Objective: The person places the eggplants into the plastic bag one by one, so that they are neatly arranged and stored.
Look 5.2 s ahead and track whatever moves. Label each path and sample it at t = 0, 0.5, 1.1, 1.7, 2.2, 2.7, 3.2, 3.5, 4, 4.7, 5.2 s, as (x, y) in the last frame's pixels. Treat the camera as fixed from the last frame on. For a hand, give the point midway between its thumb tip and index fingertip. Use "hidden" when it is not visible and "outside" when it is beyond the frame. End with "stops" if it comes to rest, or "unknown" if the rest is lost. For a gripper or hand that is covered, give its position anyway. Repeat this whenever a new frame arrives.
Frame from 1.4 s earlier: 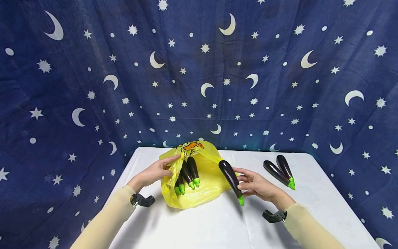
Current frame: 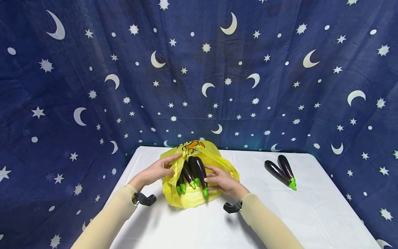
dark purple eggplant with green stem: (200, 174) (200, 167) stops
right hand: (205, 173) (204, 166) (205, 165) (204, 165) (204, 166) (204, 166) (203, 168) (203, 170) (204, 176) (221, 177) (237, 174)

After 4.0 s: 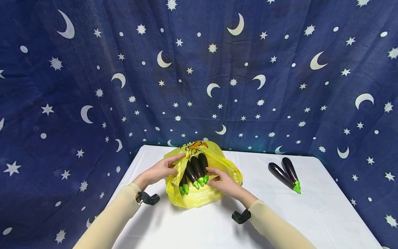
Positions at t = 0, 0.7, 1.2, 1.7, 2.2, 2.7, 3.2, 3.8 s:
right hand: (207, 176) (224, 178) (241, 175) (260, 171) (278, 168) (294, 167) (302, 171) (300, 175)

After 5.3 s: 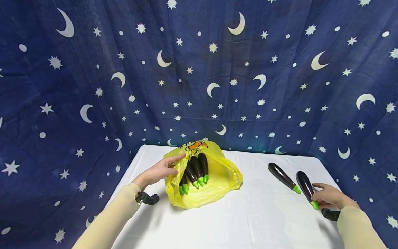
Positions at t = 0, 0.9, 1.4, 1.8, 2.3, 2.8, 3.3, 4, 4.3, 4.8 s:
dark purple eggplant with green stem: (307, 188) (307, 191) (307, 190) (307, 191) (307, 191) (306, 180) (286, 171) (259, 169) (250, 171) (236, 176)
right hand: (316, 194) (311, 188) (311, 188) (310, 188) (311, 188) (312, 177) (291, 168) (264, 167) (254, 168) (240, 173)

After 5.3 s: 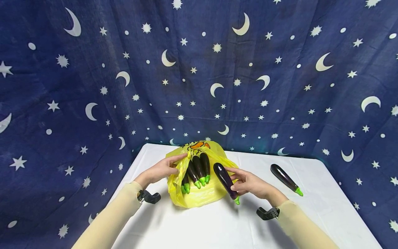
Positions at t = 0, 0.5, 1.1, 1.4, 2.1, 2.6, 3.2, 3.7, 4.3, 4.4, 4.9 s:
dark purple eggplant with green stem: (226, 181) (216, 182) (209, 172) (209, 170) (215, 168) stops
right hand: (230, 179) (219, 179) (212, 171) (212, 169) (217, 164) (217, 163) (215, 162) (214, 176) (256, 177) (263, 174) (288, 173)

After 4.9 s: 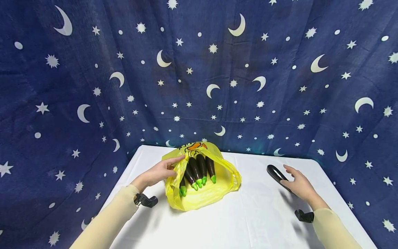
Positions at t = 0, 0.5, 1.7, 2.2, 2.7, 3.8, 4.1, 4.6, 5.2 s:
right hand: (285, 174) (288, 177) (289, 180) (287, 182) (286, 181) stops

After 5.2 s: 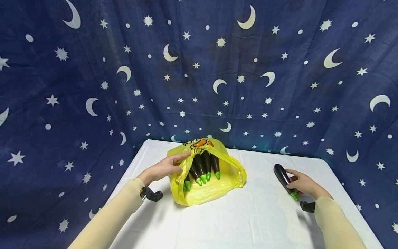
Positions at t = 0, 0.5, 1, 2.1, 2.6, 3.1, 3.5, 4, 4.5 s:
dark purple eggplant with green stem: (285, 181) (281, 178) (274, 176) (257, 171) (252, 172) (247, 173) (242, 175) (234, 177) (224, 178)
right hand: (289, 179) (286, 177) (278, 175) (263, 171) (258, 171) (253, 173) (248, 174) (240, 177) (229, 177)

